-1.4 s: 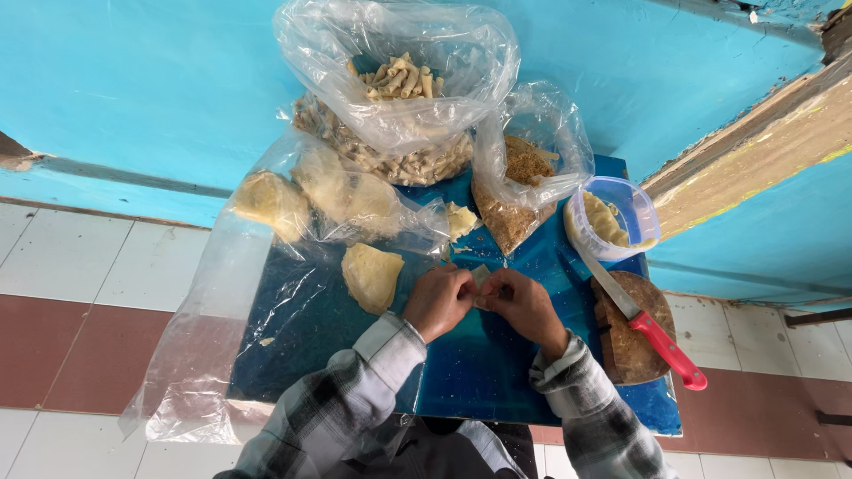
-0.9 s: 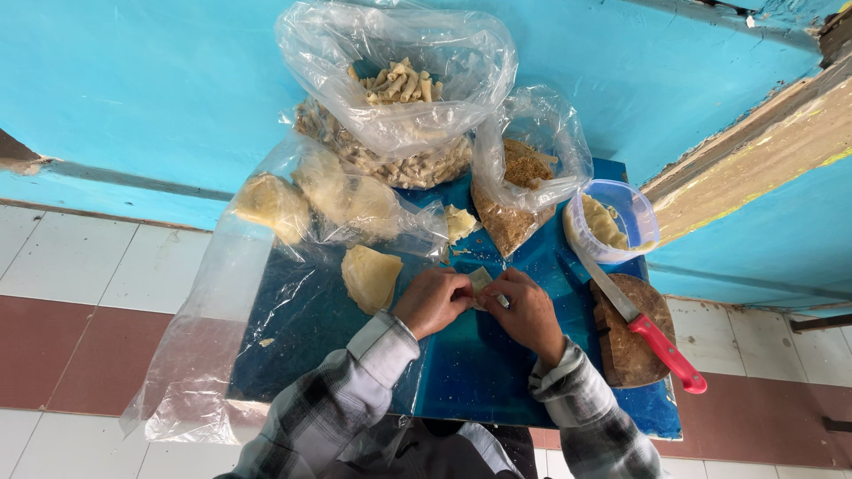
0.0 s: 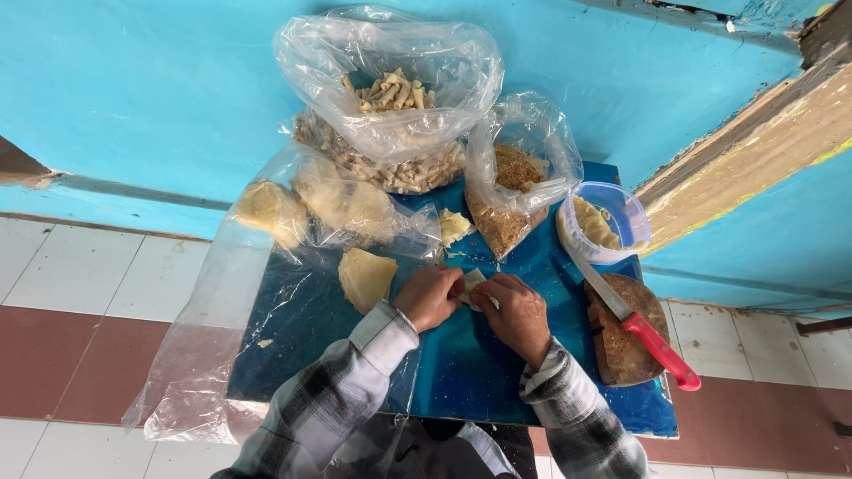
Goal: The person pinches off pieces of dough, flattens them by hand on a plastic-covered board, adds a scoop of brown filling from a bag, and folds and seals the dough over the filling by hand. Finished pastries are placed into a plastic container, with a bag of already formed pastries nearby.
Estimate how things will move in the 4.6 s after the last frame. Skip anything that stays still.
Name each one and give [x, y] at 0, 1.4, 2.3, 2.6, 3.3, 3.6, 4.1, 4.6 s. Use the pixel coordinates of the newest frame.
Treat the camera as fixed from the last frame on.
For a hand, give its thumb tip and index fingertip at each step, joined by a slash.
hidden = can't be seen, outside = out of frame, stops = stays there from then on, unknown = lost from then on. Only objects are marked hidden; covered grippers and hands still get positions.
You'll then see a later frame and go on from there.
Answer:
thin dough wrapper for a filled roll: [471, 286] [469, 289] [469, 287] [470, 288] [473, 286] [476, 280] [475, 275] [474, 269]
left hand: [460, 302]/[458, 290] [454, 305]/[448, 296] [455, 301]/[444, 300] [458, 298]/[460, 295] [466, 295]/[465, 292] [466, 293]/[464, 289] [467, 286]/[469, 281] [472, 277]/[470, 273]
right hand: [473, 296]/[477, 293] [471, 297]/[477, 292] [472, 296]/[474, 290] [471, 295]/[475, 290] [477, 303]/[485, 288] [480, 291]/[485, 286] [485, 287]/[486, 278] [478, 289]/[482, 261]

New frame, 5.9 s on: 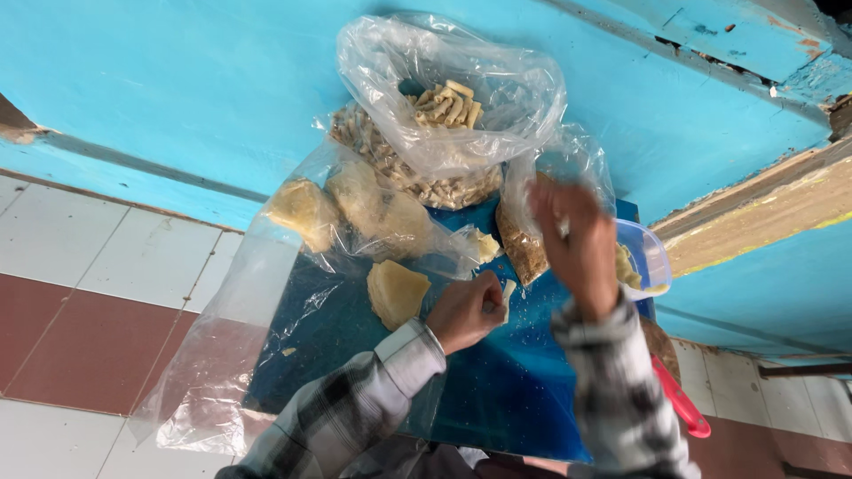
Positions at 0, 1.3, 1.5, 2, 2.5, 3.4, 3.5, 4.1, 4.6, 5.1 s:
thin dough wrapper for a filled roll: [506, 298] [494, 362] stops
left hand: [504, 310]/[492, 298] [492, 378]/[503, 327] [465, 355]/[474, 328] [475, 386]/[468, 380] [472, 380]/[468, 370] [471, 381]/[464, 372] [470, 381]/[464, 372] [471, 385]/[467, 376] [472, 389]/[468, 378] [471, 371]/[469, 364]
right hand: [542, 204]/[539, 195] [583, 288]/[597, 275] [602, 281]/[610, 278] [619, 298]/[623, 290] [604, 327]/[585, 302] [531, 364]/[496, 346] [543, 358]/[511, 340] [564, 221]/[572, 221] [549, 202]/[545, 204] [583, 212]/[582, 210]

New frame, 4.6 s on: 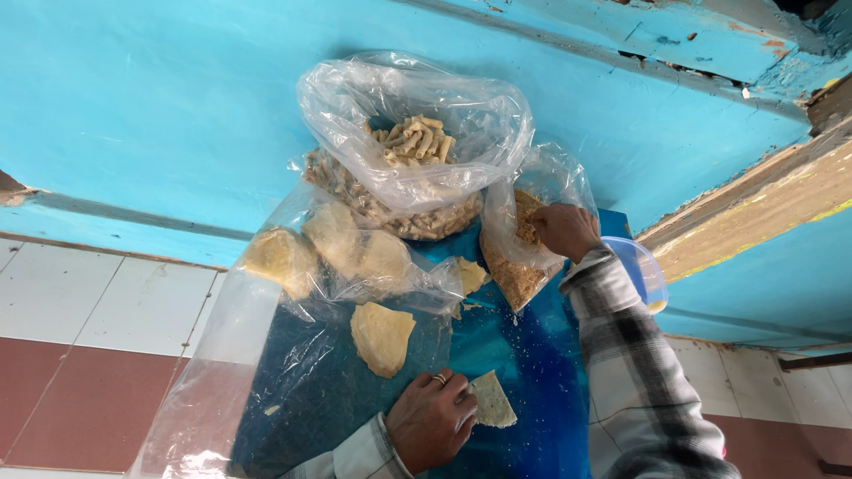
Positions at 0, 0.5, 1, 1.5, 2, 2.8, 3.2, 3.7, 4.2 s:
thin dough wrapper for a filled roll: [491, 402] [487, 399] [487, 394] [485, 393] [482, 398] [486, 398] [486, 396] [482, 396] [484, 386]
small white plastic spoon: hidden [556, 230] [498, 387] [495, 397] [503, 400] [536, 231] stops
left hand: [472, 424]/[467, 413] [469, 406]/[466, 399] [473, 408]/[481, 361] [480, 407]/[484, 358] [457, 396]/[452, 388] [459, 393]/[460, 386] [469, 393]/[466, 391] [465, 417]/[475, 403] [473, 387]/[473, 387]
right hand: [537, 218]/[532, 221] [571, 227]/[569, 224] [513, 398]/[510, 388] [517, 414]/[510, 398] [518, 409]/[516, 400] [523, 366]/[528, 363] [506, 416]/[516, 406] [487, 428]/[495, 401] [484, 404]/[489, 394]

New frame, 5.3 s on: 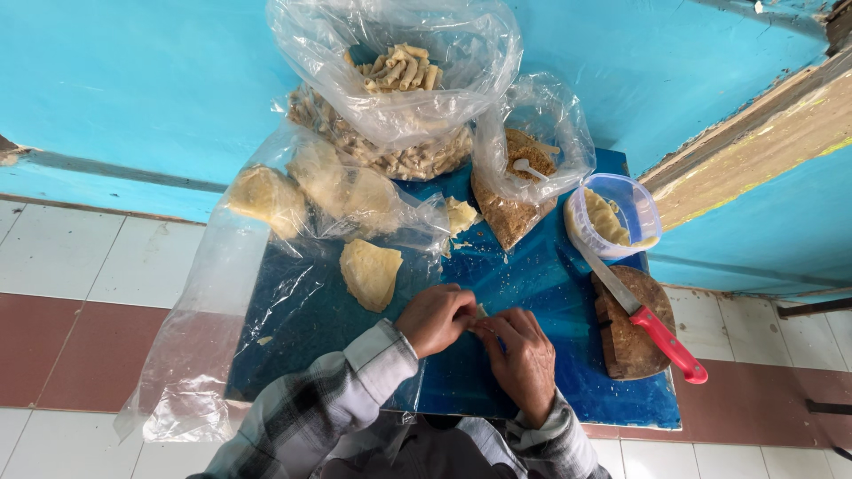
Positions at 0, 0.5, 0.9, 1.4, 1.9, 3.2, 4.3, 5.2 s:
large clear bag of rolled pastries: [394, 79] [394, 79] [394, 79] [394, 79] [394, 79] [407, 80] [405, 71] [415, 76]
left hand: [473, 321]/[467, 316] [470, 324]/[469, 320] [467, 318]/[470, 315] [473, 312]/[479, 298] [476, 305]/[475, 308] [340, 78]/outside [330, 24]/outside [391, 108]/[390, 103]
right hand: [480, 329]/[483, 321] [482, 329]/[486, 321] [483, 330]/[490, 315] [488, 327]/[486, 309] [479, 320]/[484, 300] [431, 86]/[439, 57] [477, 54]/outside [455, 121]/[449, 103]

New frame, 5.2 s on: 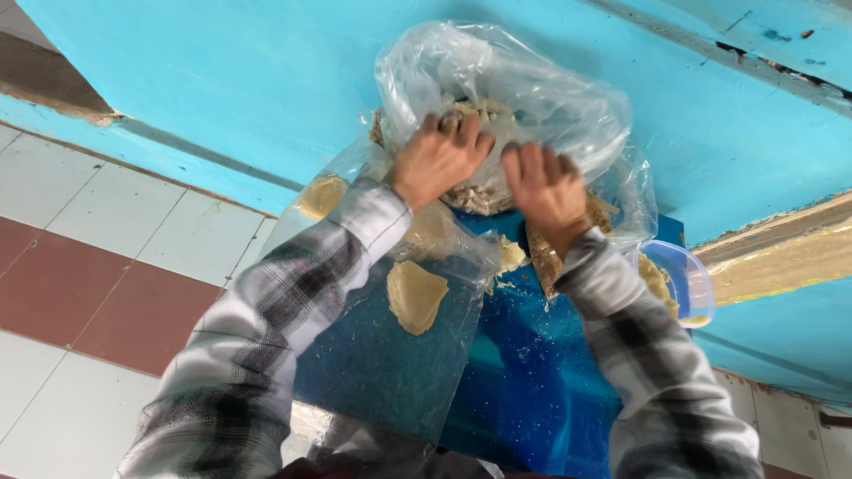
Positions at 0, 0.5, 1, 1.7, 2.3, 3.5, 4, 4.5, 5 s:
large clear bag of rolled pastries: [493, 117] [490, 114] [486, 120] [489, 131] [475, 136] [494, 124] [484, 127] stops
thin bunch of dough wrappers: hidden hidden hidden hidden hidden hidden hidden [420, 287] [416, 268]
left hand: [461, 141]/[461, 136] [458, 157]/[490, 117] [470, 158]/[478, 143] [487, 162]/[460, 172] [495, 186]/[466, 183] [470, 107]/[474, 110] [394, 290]/[395, 266] [405, 291]/[405, 279] [402, 287]/[398, 271]
right hand: [519, 163]/[518, 145] [517, 140]/[521, 128] [494, 188]/[508, 156] [499, 165]/[520, 147] [497, 160]/[480, 145] [524, 142]/[520, 127] [413, 326]/[425, 294] [437, 288]/[435, 278] [428, 288]/[435, 274]

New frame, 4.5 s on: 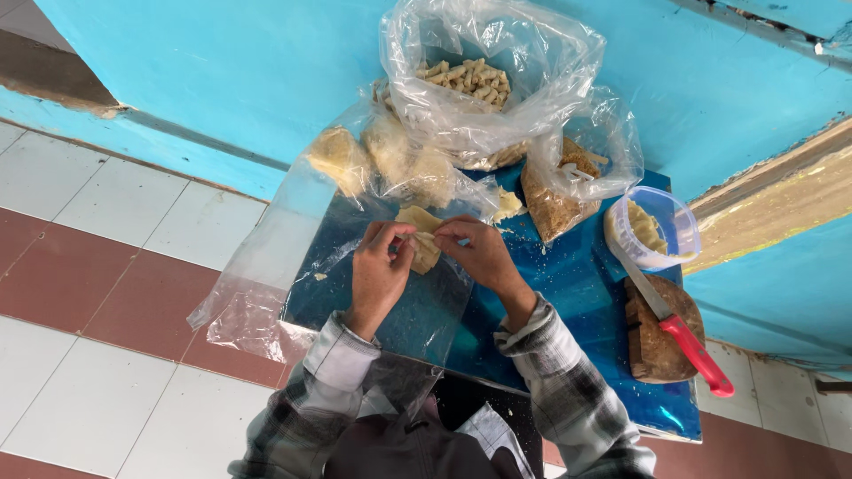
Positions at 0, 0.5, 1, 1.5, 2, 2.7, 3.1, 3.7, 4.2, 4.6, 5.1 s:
thin bunch of dough wrappers: [423, 238] [419, 221] [478, 217] [514, 319] [507, 316] [503, 322] [504, 332] [484, 273] [508, 303] [508, 304] [487, 285]
single pale dough wrapper: hidden hidden hidden hidden hidden hidden [523, 349] [504, 311] [507, 311] stops
left hand: [410, 240]/[410, 227] [406, 239]/[403, 223] [425, 241]/[436, 239] [508, 309]/[523, 289] [513, 297]/[525, 282] [503, 307]/[511, 291] [498, 327]/[510, 291] [472, 276]/[468, 238] [499, 294]/[504, 270] [495, 319]/[509, 272] [473, 298]/[475, 247]
right hand: [440, 242]/[437, 233] [432, 239]/[437, 227] [489, 211]/[485, 211] [549, 350]/[543, 326] [518, 334]/[519, 320] [516, 336]/[515, 324] [536, 331]/[530, 327] [526, 338]/[515, 313] [505, 335]/[515, 309] [508, 332]/[512, 312] [575, 325]/[567, 318]

